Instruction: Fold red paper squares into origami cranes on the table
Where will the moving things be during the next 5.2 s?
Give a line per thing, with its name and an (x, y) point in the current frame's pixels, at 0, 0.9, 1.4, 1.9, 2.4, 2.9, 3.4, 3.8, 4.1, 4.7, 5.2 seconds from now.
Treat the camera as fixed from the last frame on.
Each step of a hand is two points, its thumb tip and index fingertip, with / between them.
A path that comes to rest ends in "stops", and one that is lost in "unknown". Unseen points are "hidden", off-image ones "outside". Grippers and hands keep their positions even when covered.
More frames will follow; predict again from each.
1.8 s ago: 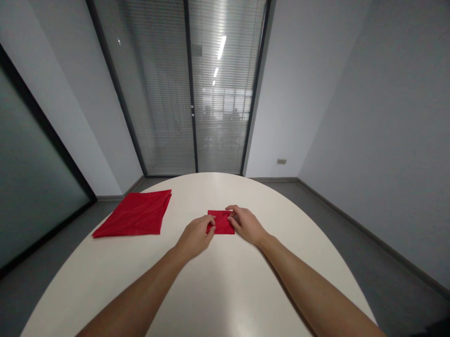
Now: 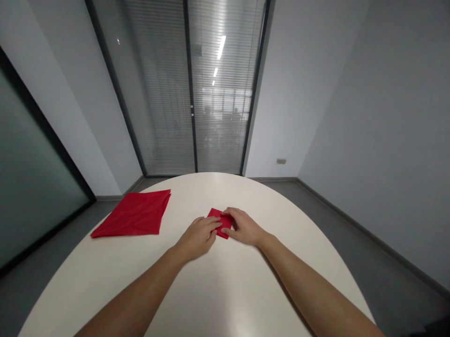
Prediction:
left hand: (215, 231)/(224, 225) (215, 232)/(220, 222) (214, 231)/(219, 222) (212, 224)/(216, 222) (209, 224)/(214, 221) (208, 224)/(212, 220) (207, 224)/(214, 221) (209, 224)/(213, 222) (215, 229)/(218, 224) (216, 230)/(219, 221) (217, 231)/(218, 216)
right hand: (223, 230)/(221, 216) (221, 232)/(218, 224) (227, 226)/(219, 224) (225, 225)/(223, 227) (226, 225)/(220, 222) (227, 225)/(219, 222) (227, 227)/(218, 227) (226, 230)/(219, 232) (224, 232)/(217, 225) (222, 231)/(217, 220) (224, 230)/(218, 212)

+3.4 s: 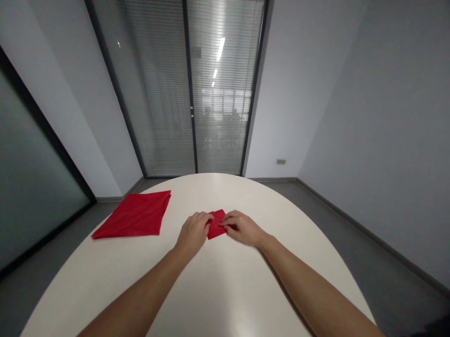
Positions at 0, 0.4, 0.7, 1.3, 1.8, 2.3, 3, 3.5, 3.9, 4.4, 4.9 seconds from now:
left hand: (207, 224)/(213, 222) (209, 224)/(212, 222) (215, 229)/(218, 224) (215, 230)/(218, 221) (217, 231)/(218, 217) (215, 229)/(218, 219) (218, 236)/(220, 218) (215, 233)/(219, 219) (216, 237)/(219, 219) (218, 235)/(219, 216) (214, 230)/(217, 215)
right hand: (226, 227)/(218, 228) (226, 230)/(219, 232) (224, 232)/(216, 225) (222, 231)/(217, 220) (223, 230)/(217, 212) (223, 229)/(216, 220) (221, 235)/(218, 216) (220, 238)/(218, 216) (220, 235)/(218, 216) (223, 224)/(219, 215) (228, 227)/(222, 219)

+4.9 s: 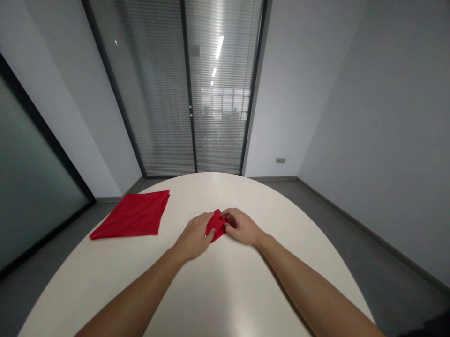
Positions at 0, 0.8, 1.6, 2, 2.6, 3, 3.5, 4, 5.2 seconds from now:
small folded red paper: (216, 225) (217, 226) (218, 228) (219, 229) (222, 232) (223, 232) (222, 235) (221, 241) (218, 236)
left hand: (213, 229)/(216, 214) (210, 220)/(206, 204) (207, 215)/(208, 216) (208, 221)/(208, 220) (213, 222)/(211, 224) (213, 223)/(214, 224) (212, 220)/(213, 224) (210, 217)/(210, 208) (201, 213)/(201, 210)
right hand: (227, 226)/(221, 219) (229, 221)/(227, 220) (228, 219)/(226, 219) (226, 218)/(226, 218) (225, 218)/(226, 217) (225, 215)/(226, 215) (221, 219)/(221, 217) (221, 218)/(216, 217) (217, 234)/(209, 221)

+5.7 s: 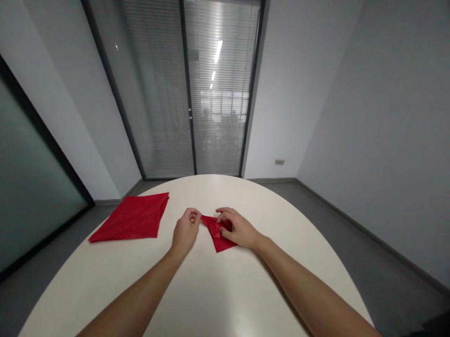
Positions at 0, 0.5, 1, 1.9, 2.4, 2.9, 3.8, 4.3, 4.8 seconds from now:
left hand: (200, 214)/(200, 215) (206, 217)/(206, 219) (205, 221)/(206, 221) (207, 221)/(206, 222) (209, 222)/(207, 222) (205, 224)/(206, 224) (218, 235)/(218, 222) (217, 237)/(220, 223) (219, 237)/(221, 225)
right hand: (223, 230)/(218, 225) (218, 227)/(216, 227) (219, 237)/(214, 231) (215, 236)/(215, 233) (220, 230)/(214, 225) (221, 230)/(215, 228) (220, 241)/(220, 220) (220, 252)/(221, 219) (227, 237)/(220, 228)

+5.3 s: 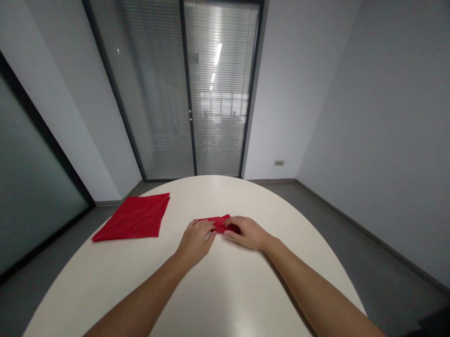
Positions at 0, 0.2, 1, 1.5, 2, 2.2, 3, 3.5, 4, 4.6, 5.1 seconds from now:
left hand: (214, 231)/(219, 229) (212, 228)/(217, 226) (206, 216)/(200, 209) (198, 216)/(197, 209) (218, 234)/(221, 223) (216, 231)/(218, 220) (218, 230)/(221, 227) (213, 227)/(218, 227) (211, 226)/(212, 226) (210, 228)/(216, 228) (210, 229)/(219, 226)
right hand: (226, 233)/(223, 229) (227, 231)/(221, 225) (231, 211)/(230, 212) (230, 219)/(229, 212) (225, 226)/(221, 212) (220, 233)/(220, 216) (218, 234)/(216, 218) (219, 233)/(216, 225) (223, 226)/(224, 230) (224, 227)/(220, 223) (224, 225)/(219, 222)

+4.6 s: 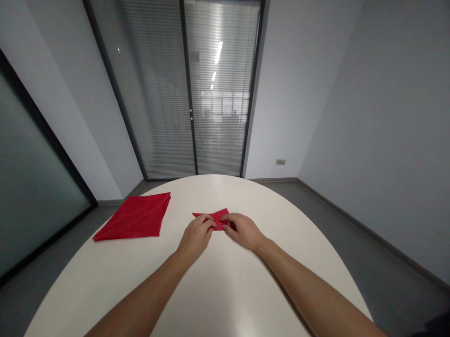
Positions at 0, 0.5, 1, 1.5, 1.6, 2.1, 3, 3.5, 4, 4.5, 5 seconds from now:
left hand: (211, 228)/(217, 228) (211, 229)/(220, 226) (213, 225)/(218, 222) (216, 228)/(217, 226) (217, 229)/(217, 226) (216, 229)/(218, 225) (220, 234)/(223, 225) (215, 230)/(219, 232) (216, 232)/(224, 228) (215, 235)/(224, 224) (213, 232)/(217, 233)
right hand: (225, 227)/(221, 223) (226, 225)/(220, 222) (224, 229)/(217, 230) (226, 225)/(219, 224) (227, 223)/(221, 221) (229, 220)/(223, 218) (227, 230)/(220, 229) (226, 224)/(221, 220) (229, 221)/(225, 222) (220, 237)/(216, 218) (219, 238)/(217, 219)

